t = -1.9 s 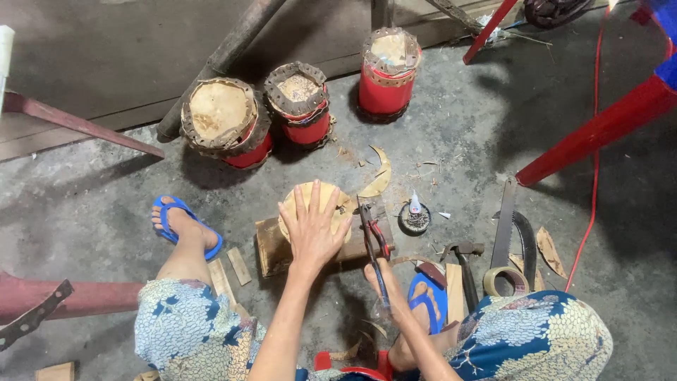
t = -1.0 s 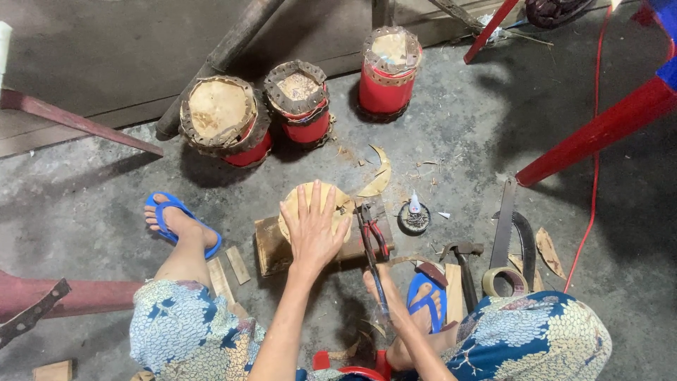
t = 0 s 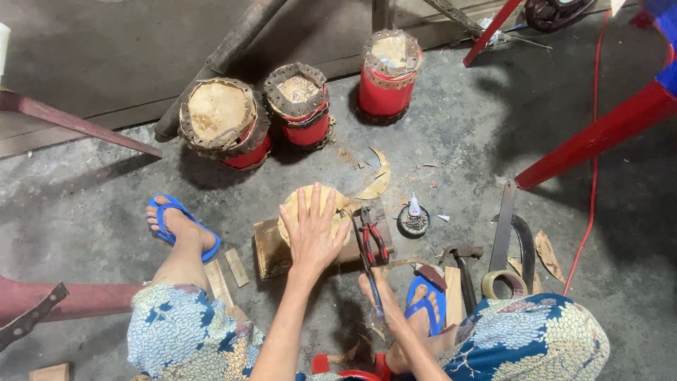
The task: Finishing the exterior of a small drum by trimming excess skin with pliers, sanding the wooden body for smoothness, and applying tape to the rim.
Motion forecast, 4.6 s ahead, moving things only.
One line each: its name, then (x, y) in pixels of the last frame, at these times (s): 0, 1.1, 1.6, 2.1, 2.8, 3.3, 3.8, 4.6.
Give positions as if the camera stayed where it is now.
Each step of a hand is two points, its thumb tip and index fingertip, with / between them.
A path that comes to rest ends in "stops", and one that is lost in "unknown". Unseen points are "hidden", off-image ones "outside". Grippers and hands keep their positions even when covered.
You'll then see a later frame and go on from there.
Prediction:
large black-handled scissors: (366, 265) (372, 263) (368, 260) (363, 249) (362, 235) (369, 242) (376, 252) (370, 244)
left hand: (347, 223)/(330, 192) (344, 224)/(327, 190) (345, 223)/(327, 189) (346, 223)/(329, 191) (347, 224)/(331, 194) (351, 224)/(341, 204) (350, 226)/(345, 206) (350, 226)/(345, 209)
right hand: (362, 278)/(364, 284) (368, 276)/(367, 281) (359, 270)/(366, 273) (350, 265)/(368, 278) (351, 251)/(368, 256) (361, 259)/(371, 266) (370, 259)/(371, 267) (359, 257)/(379, 271)

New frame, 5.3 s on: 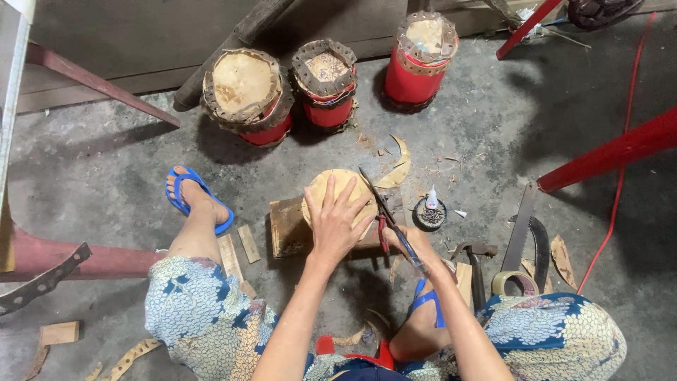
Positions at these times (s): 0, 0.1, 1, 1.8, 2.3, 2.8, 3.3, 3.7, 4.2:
large black-handled scissors: (389, 218) (390, 218) (391, 216) (486, 283) (480, 281) stops
left hand: (373, 217)/(369, 197) (373, 217)/(370, 197) (373, 218)/(370, 199) (283, 194)/(283, 181) (309, 195)/(311, 186) (309, 194)/(308, 187) (313, 196)/(305, 179) stops
right hand: (382, 231)/(396, 249) (381, 233)/(399, 250) (383, 226)/(404, 243) (470, 283)/(472, 298) (477, 284)/(486, 294) (387, 197)/(386, 184) (364, 198)/(362, 185) (345, 219)/(348, 205) (365, 195)/(366, 181)

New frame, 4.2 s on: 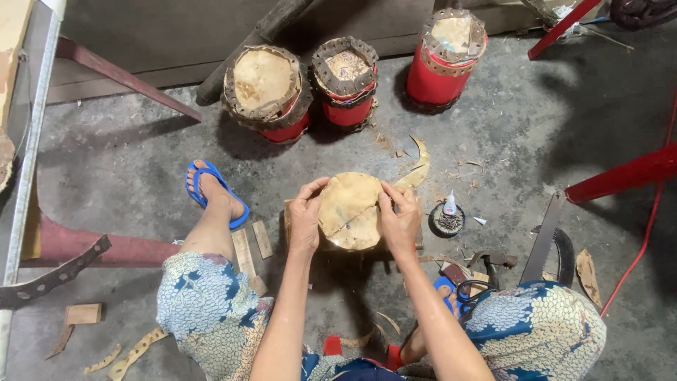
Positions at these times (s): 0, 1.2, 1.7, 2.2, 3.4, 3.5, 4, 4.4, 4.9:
red-handled pliers: (401, 233) (401, 233) (401, 233) (396, 224) (394, 216) (390, 227) stops
left hand: (325, 197)/(325, 178) (370, 175)/(369, 174) (374, 174)/(369, 171) (377, 174)/(373, 172) (379, 174)/(374, 173) (378, 174)/(374, 173) (377, 173)/(372, 172) (375, 173)/(373, 172) (377, 175)/(378, 173)
right hand: (381, 195)/(381, 181) (372, 190)/(374, 174) (449, 205)/(451, 200) (398, 236)/(406, 237) (406, 226)/(409, 228) (400, 231)/(405, 233) (403, 220)/(408, 223) (420, 215)/(421, 214) (415, 184)/(416, 180)

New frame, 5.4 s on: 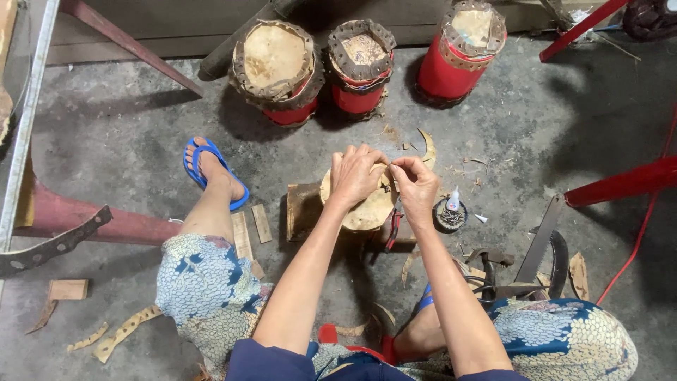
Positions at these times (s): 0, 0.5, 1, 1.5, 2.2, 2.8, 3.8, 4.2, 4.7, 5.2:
red-handled pliers: (395, 224) (395, 224) (395, 224) (395, 224) (395, 224) (395, 224) (394, 221) (403, 221) (418, 188) (427, 179)
right hand: (390, 167)/(394, 162) (386, 167)/(388, 163) (386, 165)/(388, 162) (384, 165)/(386, 164) (386, 165)/(387, 165) (387, 166)/(387, 165) (368, 237)/(402, 219) (392, 242)/(406, 233) (423, 223)/(429, 187) (425, 212)/(436, 173)

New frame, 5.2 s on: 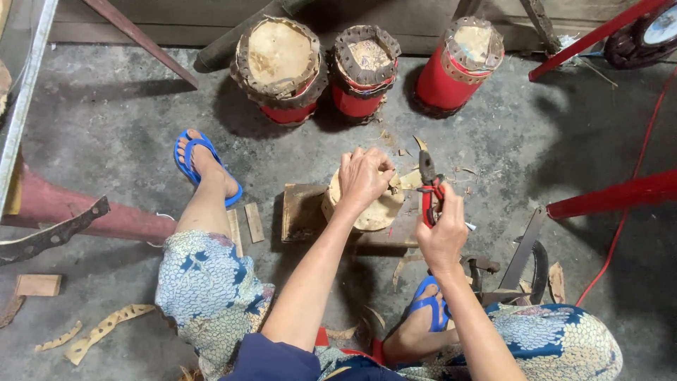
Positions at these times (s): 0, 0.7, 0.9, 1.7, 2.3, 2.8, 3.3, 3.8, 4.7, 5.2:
red-handled pliers: (429, 186) (420, 188) (411, 190) (420, 185) (408, 188) (413, 188) (407, 188) (417, 186) (434, 181) (421, 181)
right hand: (425, 218)/(440, 180) (421, 218)/(431, 185) (416, 219)/(423, 186) (424, 208)/(428, 180) (415, 219)/(416, 191) (418, 218)/(422, 189) (423, 214)/(419, 187) (424, 214)/(428, 186) (427, 204)/(438, 178) (428, 207)/(429, 180)

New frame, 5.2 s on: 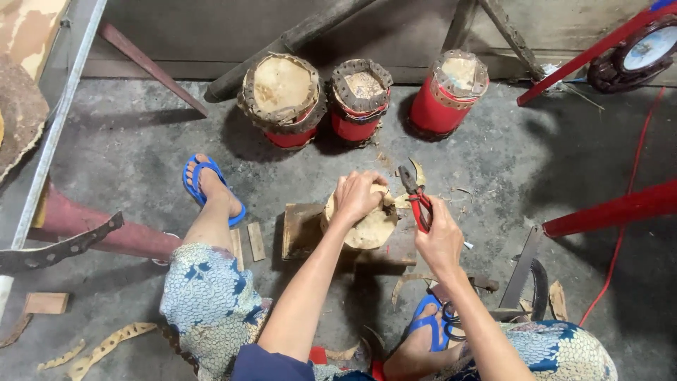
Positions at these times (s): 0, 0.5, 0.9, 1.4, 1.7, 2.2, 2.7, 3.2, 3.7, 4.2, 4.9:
red-handled pliers: (416, 197) (428, 191) (438, 181) (430, 203) (413, 201) (407, 224) (399, 249) (405, 249) (407, 250) (403, 248) (396, 242)
left hand: (381, 197)/(384, 189) (378, 195)/(381, 190) (376, 195)/(380, 176) (350, 190)/(345, 165) (331, 214)/(321, 206) (332, 188)/(334, 178) (352, 183)/(353, 172) (389, 244)/(382, 231) (385, 238)/(376, 239) stops
right hand: (423, 222)/(423, 196) (429, 212)/(431, 187) (440, 211)/(445, 182) (408, 223)/(410, 208) (394, 223)/(396, 210) (385, 244)/(388, 234) (369, 263)/(378, 254) (377, 262)/(385, 254) (379, 265)/(381, 250) (382, 270)/(381, 251) (384, 267)/(389, 252)

